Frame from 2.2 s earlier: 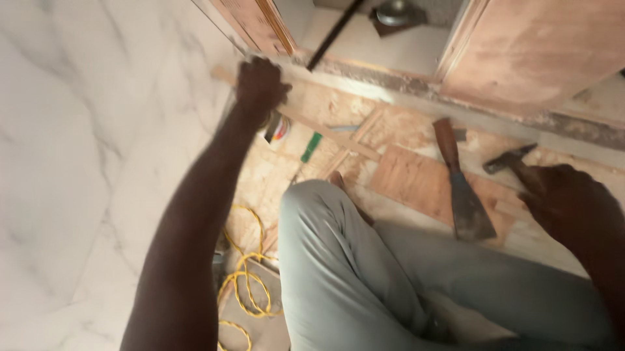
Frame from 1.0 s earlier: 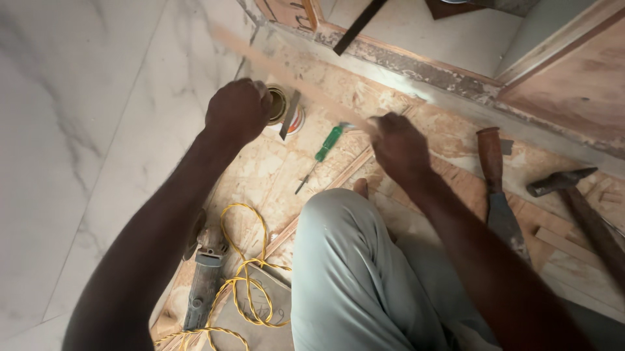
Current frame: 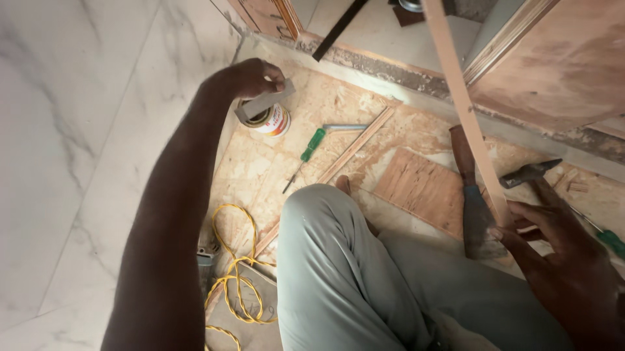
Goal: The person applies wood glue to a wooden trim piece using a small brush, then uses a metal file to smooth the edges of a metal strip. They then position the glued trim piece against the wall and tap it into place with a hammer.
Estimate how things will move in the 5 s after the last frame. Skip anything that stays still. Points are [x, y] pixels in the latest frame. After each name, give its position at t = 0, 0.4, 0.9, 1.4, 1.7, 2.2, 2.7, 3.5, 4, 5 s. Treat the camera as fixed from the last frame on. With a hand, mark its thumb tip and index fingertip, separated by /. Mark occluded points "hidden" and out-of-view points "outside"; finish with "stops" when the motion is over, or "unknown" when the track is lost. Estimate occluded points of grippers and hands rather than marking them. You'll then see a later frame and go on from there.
long thin beige trim strip: [464, 107] [425, 90] outside outside outside outside outside outside outside outside
short flat grey strip: [266, 101] [256, 101] [242, 100] stops
left hand: [278, 90]/[279, 86] [301, 75]/[306, 65] [415, 105]/[424, 74] [445, 69]/[447, 55] [454, 70]/[457, 57] [451, 58]/[451, 48] [454, 62]/[453, 57] [461, 65]/[460, 58] [472, 64]/[466, 61] [481, 55]/[460, 56]
right hand: [500, 234]/[517, 205] [491, 222]/[507, 195] outside outside outside outside outside outside unknown

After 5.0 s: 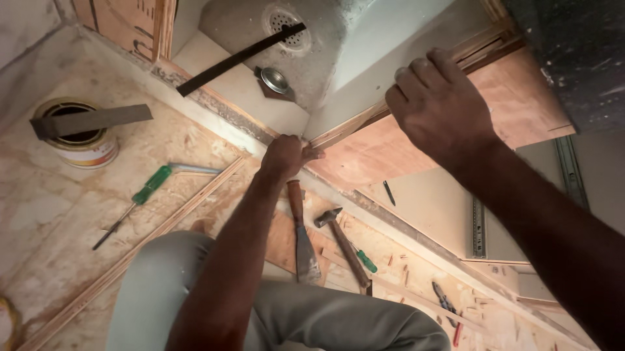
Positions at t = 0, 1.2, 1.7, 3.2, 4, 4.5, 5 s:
long thin beige trim strip: [385, 110] [403, 91] [361, 110] [364, 114] [405, 97] [414, 93] [404, 91]
left hand: [324, 156]/[307, 151] [328, 152]/[316, 147] [352, 148]/[328, 125] [320, 152]/[317, 146] [329, 147]/[325, 136] stops
right hand: [405, 100]/[404, 89] [423, 98]/[422, 74] [402, 115]/[408, 101] [352, 140]/[342, 127] [429, 112]/[421, 77] [447, 115]/[438, 68] [444, 110]/[431, 69]

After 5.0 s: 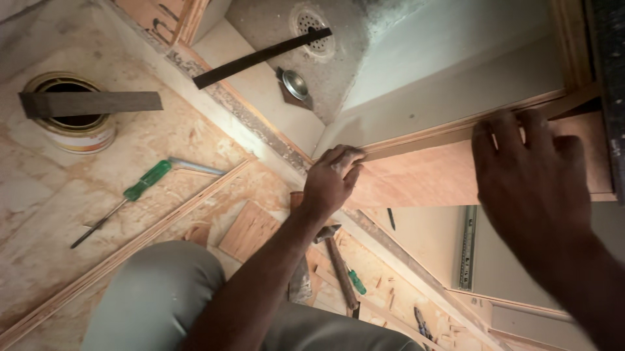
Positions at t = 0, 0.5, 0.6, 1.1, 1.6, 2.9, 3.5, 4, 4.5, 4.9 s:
long thin beige trim strip: [454, 135] [410, 148] [407, 149] [420, 154] [435, 164] [548, 163] [548, 178] outside [447, 348] [408, 340]
wooden-handled scraper: [300, 263] [300, 263] [300, 263] [300, 263] [300, 263] [300, 263] [300, 263] [300, 263] [270, 242] [315, 191]
left hand: [359, 167]/[359, 156] [325, 174]/[324, 167] [323, 174]/[325, 169] [319, 170]/[327, 163] [323, 168]/[326, 170] [406, 171]/[417, 146] [414, 158]/[419, 153] [389, 275]/[393, 250] [296, 218]/[280, 192] [347, 223]/[341, 202]
right hand: [496, 167]/[495, 123] [488, 159]/[489, 128] [497, 161]/[496, 134] [514, 167]/[503, 131] [515, 181]/[503, 139] [480, 177]/[491, 136] [524, 170]/[543, 165] [458, 240]/[480, 234] [353, 274]/[348, 266] [321, 270]/[318, 262]

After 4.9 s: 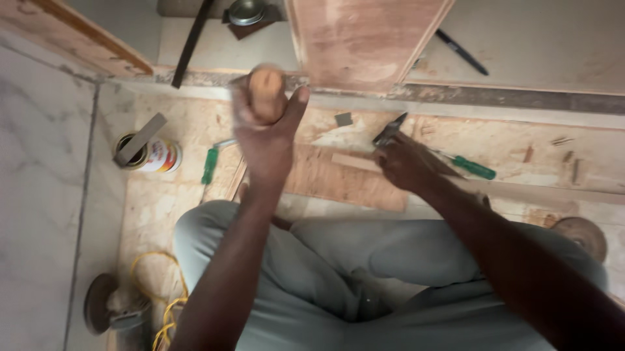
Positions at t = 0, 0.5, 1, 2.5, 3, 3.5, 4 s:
long thin beige trim strip: [435, 183] [415, 198] [415, 191] [387, 208] [387, 208] [387, 208] hidden
wooden-handled hammer: [430, 161] [430, 161] [430, 161] [444, 157] [461, 139] [461, 144] [455, 120]
wooden-handled scraper: [267, 102] [298, 161] [294, 168] [319, 157] [328, 145] [329, 155] [360, 178]
left hand: [305, 108]/[283, 95] [322, 162]/[312, 154] [323, 169]/[315, 160] [331, 168]/[325, 157] [341, 161]/[337, 147] [343, 167]/[339, 153] [391, 187]/[390, 155]
right hand: [379, 159]/[376, 152] [367, 183]/[370, 176] [370, 180]/[371, 174] [410, 159]/[424, 139] [429, 148]/[437, 114] [441, 154]/[449, 126] [433, 138]/[446, 148]

